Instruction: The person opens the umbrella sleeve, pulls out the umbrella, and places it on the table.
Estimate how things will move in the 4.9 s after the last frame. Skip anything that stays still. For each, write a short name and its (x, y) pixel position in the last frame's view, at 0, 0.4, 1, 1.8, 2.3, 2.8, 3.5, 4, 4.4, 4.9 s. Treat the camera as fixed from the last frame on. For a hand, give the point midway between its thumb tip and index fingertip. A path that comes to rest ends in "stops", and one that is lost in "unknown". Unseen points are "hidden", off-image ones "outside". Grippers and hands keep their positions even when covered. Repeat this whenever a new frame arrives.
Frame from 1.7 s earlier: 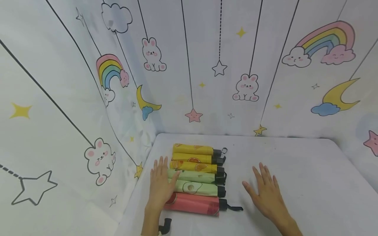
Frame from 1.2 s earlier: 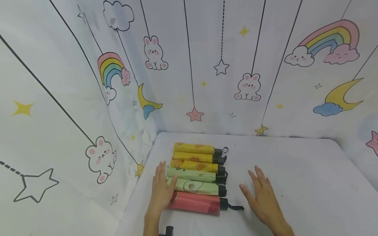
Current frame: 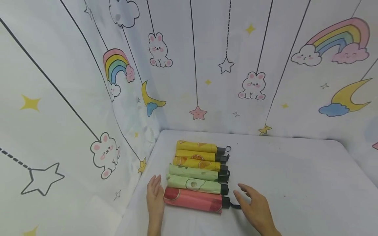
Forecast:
red and black folding umbrella: (226, 203) (226, 203) (226, 201) (226, 202) (226, 199) (226, 198) (229, 198) (231, 199) (234, 200) (237, 200)
left hand: (159, 181) (159, 187) (161, 191) stops
right hand: (238, 189) (234, 192) (227, 202) (225, 203) (226, 199) (230, 196) (238, 196) (243, 196) (247, 197) (253, 198)

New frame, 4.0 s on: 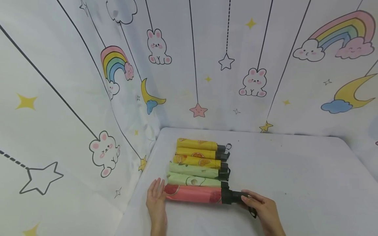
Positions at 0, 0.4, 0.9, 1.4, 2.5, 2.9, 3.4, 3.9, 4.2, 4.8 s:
red and black folding umbrella: (232, 197) (234, 197) (237, 198) (240, 199) (247, 201) (250, 202) (254, 204) (257, 204) (259, 204) (260, 206)
right hand: (243, 194) (248, 194) (254, 196) (259, 198) (273, 203) (278, 204) (282, 206) (287, 207) (291, 207) (295, 209)

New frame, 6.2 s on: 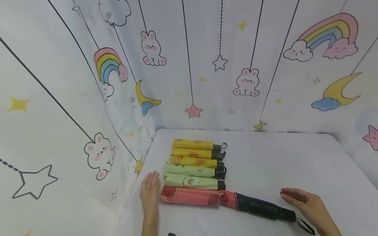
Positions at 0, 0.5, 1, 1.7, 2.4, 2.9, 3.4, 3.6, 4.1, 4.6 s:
left hand: (155, 177) (157, 174) (158, 173) (161, 171) stops
right hand: (284, 193) (272, 185) (254, 178) (234, 174) (225, 180) (222, 185) (221, 187) (220, 186) (219, 182) (220, 179)

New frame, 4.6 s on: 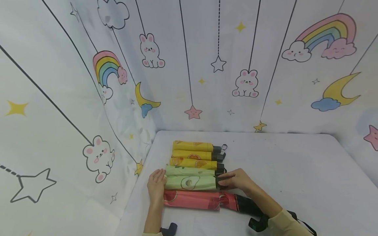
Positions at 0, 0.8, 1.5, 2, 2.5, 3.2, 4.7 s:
green and black folding umbrella: (219, 183) (221, 182) (224, 182) (226, 182) (229, 182) (231, 182) (239, 184)
right hand: (220, 181) (227, 180) (233, 179) (238, 180) (241, 180) (246, 181) (261, 183)

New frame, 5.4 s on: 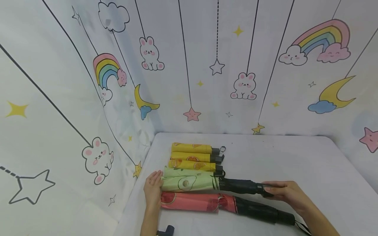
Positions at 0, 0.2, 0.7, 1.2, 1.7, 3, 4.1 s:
green and black folding umbrella: (242, 187) (244, 187) (246, 188) (248, 189) (250, 191) (255, 196) (247, 193)
right hand: (266, 187) (268, 188) (272, 189) (275, 191) (279, 193) (283, 199) (281, 187)

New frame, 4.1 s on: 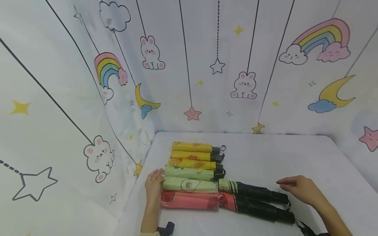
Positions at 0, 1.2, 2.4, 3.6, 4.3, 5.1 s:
left hand: (161, 173) (161, 163) (167, 163) (165, 165) stops
right hand: (281, 185) (245, 169) (223, 176) (221, 172) (219, 169) (220, 168)

